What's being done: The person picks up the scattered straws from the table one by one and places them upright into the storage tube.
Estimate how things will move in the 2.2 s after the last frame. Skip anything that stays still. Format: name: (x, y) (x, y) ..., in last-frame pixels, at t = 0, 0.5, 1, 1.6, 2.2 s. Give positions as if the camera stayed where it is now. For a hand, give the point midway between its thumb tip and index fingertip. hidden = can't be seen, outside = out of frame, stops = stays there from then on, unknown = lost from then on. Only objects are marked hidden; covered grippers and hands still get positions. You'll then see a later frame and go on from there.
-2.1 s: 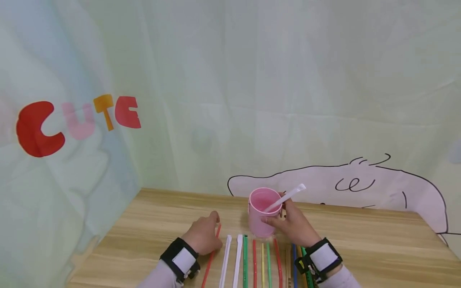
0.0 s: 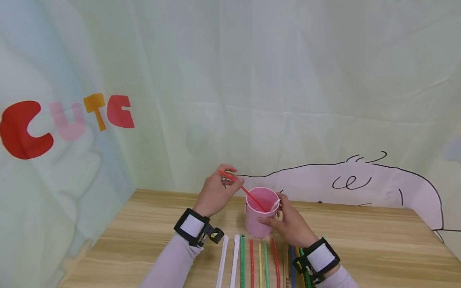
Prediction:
red straw: (243, 189) (235, 194) stops
left hand: (233, 176) (235, 188) (230, 211) (253, 204) (254, 206)
right hand: (254, 204) (256, 204) (255, 204) (256, 203) (274, 203)

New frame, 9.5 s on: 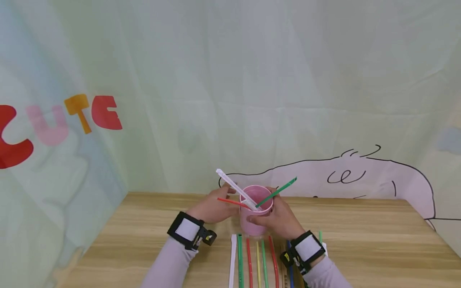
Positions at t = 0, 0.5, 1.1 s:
left hand: (232, 194) (257, 205) (257, 201)

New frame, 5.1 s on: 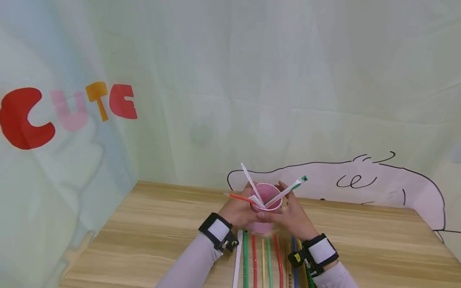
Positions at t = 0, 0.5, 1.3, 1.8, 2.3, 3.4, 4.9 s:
white paper-wrapped straw: (238, 260) (238, 260) (238, 261) (213, 241) (210, 171) (245, 184) (253, 180)
left hand: (259, 199) (258, 205) (233, 240) (213, 216) (195, 159) (236, 180) (267, 201)
right hand: (261, 196) (253, 199) (253, 200) (252, 200) (253, 200) (251, 200) (258, 203)

